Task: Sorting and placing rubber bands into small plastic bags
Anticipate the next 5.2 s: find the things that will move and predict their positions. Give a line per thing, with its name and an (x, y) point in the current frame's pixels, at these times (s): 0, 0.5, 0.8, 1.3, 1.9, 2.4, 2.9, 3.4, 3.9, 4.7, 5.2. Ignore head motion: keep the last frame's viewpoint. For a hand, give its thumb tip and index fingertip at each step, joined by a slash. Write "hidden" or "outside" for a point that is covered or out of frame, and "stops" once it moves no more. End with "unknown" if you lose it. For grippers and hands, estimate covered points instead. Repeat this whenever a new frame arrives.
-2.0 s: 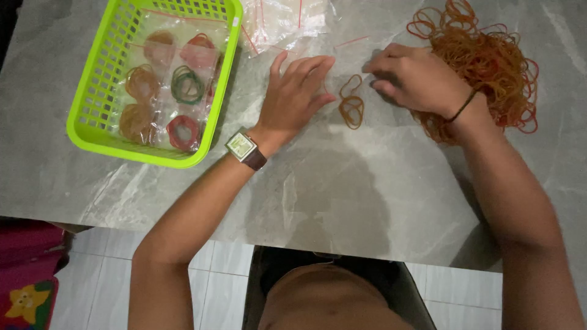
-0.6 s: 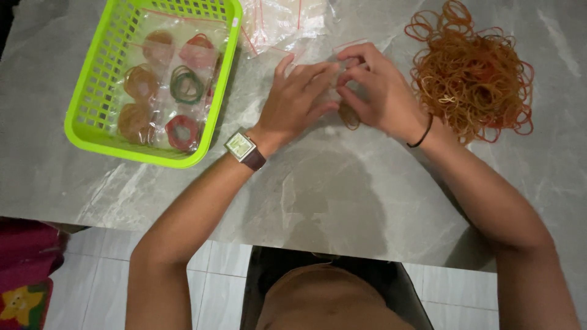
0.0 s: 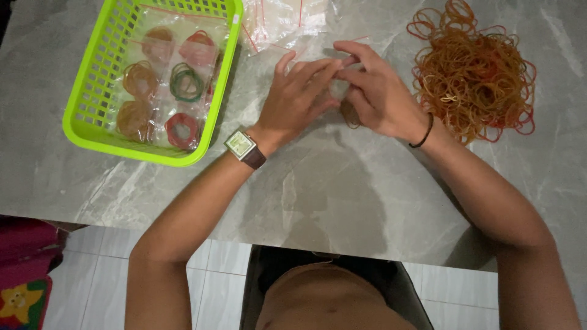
tan rubber band: (352, 110) (352, 110) (351, 107) (352, 102) (365, 82) (359, 82) (364, 77) (362, 86) (360, 86) (354, 84) (336, 90)
tan rubber band: (351, 107) (351, 107) (351, 107) (351, 107) (356, 91) (353, 103) (353, 103) (353, 103) (353, 103) (353, 103) hidden
right hand: (356, 87)/(331, 77) (381, 81)/(351, 74) (364, 99)/(357, 90) (360, 98)/(365, 96) (376, 79)/(377, 77) (377, 72)/(371, 72) (371, 67)/(377, 60) (376, 95)/(375, 80) (372, 82)/(378, 79) (364, 83)/(370, 74) (345, 87)/(350, 82)

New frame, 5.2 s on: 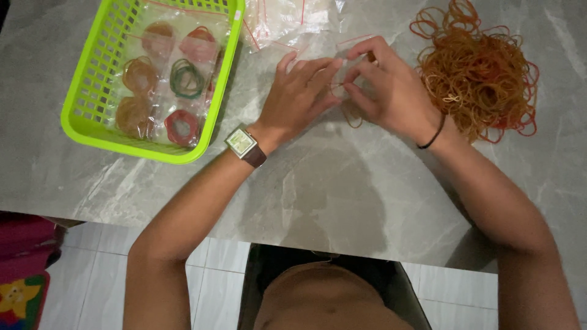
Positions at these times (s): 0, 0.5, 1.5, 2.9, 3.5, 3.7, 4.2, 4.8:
tan rubber band: hidden hidden hidden (356, 86) (341, 89) hidden hidden hidden
left hand: (340, 98)/(341, 62) (340, 97)/(340, 61) (341, 96)/(340, 62) (340, 95)/(337, 59) (341, 99)/(342, 67) (345, 100)/(346, 67) (345, 100)/(346, 66) (337, 88)/(331, 53)
right hand: (347, 85)/(352, 80) (344, 81)/(337, 80) (354, 99)/(335, 104) (370, 80)/(369, 76) (344, 81)/(349, 82) (341, 81)/(343, 82) (357, 92)/(348, 97) (371, 87)/(348, 78)

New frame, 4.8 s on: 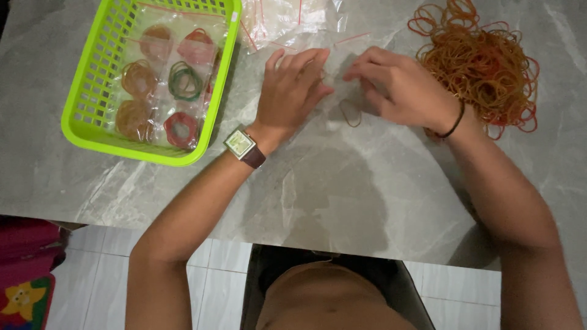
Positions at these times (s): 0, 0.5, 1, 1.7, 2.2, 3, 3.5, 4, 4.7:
small clear zip bag: (320, 77) (321, 77) (321, 79) (322, 83) (329, 91) (331, 89) (330, 91) (329, 83) (331, 85)
tan rubber band: (350, 113) (349, 112) (350, 102) (352, 86) (337, 93) hidden hidden hidden hidden
left hand: (334, 87)/(327, 53) (334, 89)/(328, 54) (333, 90)/(329, 55) (336, 96)/(332, 60) (341, 105)/(339, 69) (341, 100)/(339, 65) (343, 103)/(344, 70) (340, 99)/(336, 61) (339, 97)/(337, 61)
right hand: (367, 86)/(344, 78) (353, 125)/(357, 107) (355, 114)/(360, 110) (367, 86)/(372, 83) (346, 88)/(351, 87) (349, 95)/(336, 105) (332, 92)/(326, 94) (365, 81)/(333, 76) (351, 102)/(334, 96)

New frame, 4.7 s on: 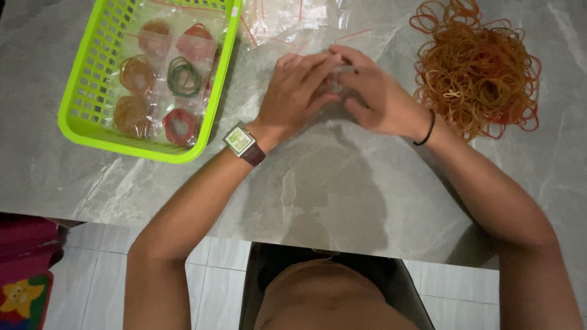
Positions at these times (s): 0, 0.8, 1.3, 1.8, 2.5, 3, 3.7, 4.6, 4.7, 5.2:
small clear zip bag: (333, 83) (333, 83) (326, 87) (329, 78) (326, 83) (329, 85) (330, 85) (333, 84) (329, 87) (328, 95)
left hand: (341, 96)/(339, 59) (339, 95)/(339, 53) (333, 99)/(336, 60) (337, 79)/(332, 44) (326, 74)/(327, 58) (330, 76)/(328, 65) (335, 77)/(331, 66) (328, 80)/(324, 71) stops
right hand: (352, 101)/(336, 95) (339, 97)/(333, 75) (331, 88)/(333, 86) (349, 76)/(339, 65) (345, 72)/(337, 66) (341, 83)/(339, 72) (344, 82)/(342, 74) (354, 73)/(349, 67) (350, 76)/(345, 71) (339, 87)/(338, 86)

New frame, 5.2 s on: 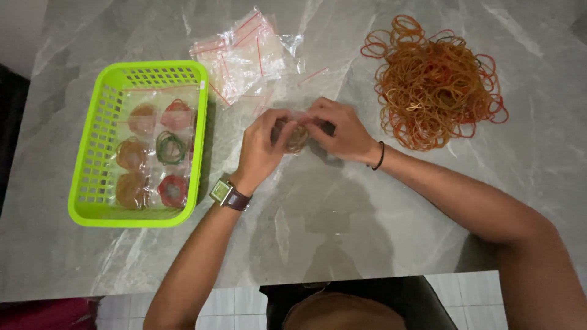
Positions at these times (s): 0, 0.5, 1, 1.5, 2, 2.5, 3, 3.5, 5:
small clear zip bag: (296, 134) (292, 142) (301, 134) (310, 136) (308, 134) (307, 133) (307, 135) (306, 138) (304, 148)
left hand: (295, 123)/(290, 117) (296, 125)/(295, 121) (295, 123)/(292, 119) (291, 119)/(288, 119) (287, 116)/(287, 116) (284, 116)/(285, 115) (285, 118)/(286, 119) (285, 119)/(285, 120) (296, 128)/(293, 126)
right hand: (305, 125)/(303, 124) (302, 132)/(301, 132) (308, 116)/(304, 113) (307, 116)/(304, 112) (314, 109)/(312, 93) (316, 106)/(317, 91) (316, 110)/(320, 93) (312, 116)/(314, 97) (304, 129)/(305, 117)

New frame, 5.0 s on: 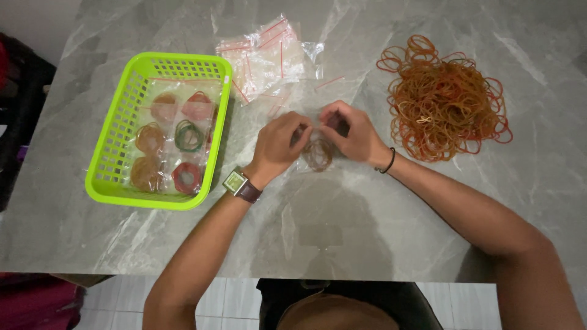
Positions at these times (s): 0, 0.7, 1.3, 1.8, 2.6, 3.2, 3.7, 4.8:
small clear zip bag: (317, 148) (319, 149) (317, 145) (316, 135) (318, 136) (316, 133) (317, 133) (283, 132)
left hand: (312, 128)/(309, 126) (315, 130)/(312, 129) (315, 129)/(312, 117) (315, 129)/(311, 124) (315, 131)/(311, 126) (314, 129)/(311, 127) (318, 125)/(313, 125) (288, 134)/(287, 137)
right hand: (319, 130)/(321, 119) (318, 133)/(317, 120) (321, 124)/(325, 114) (317, 136)/(315, 118) (318, 130)/(319, 131) (320, 123)/(318, 118) (323, 119)/(318, 118) (363, 89)/(339, 99)

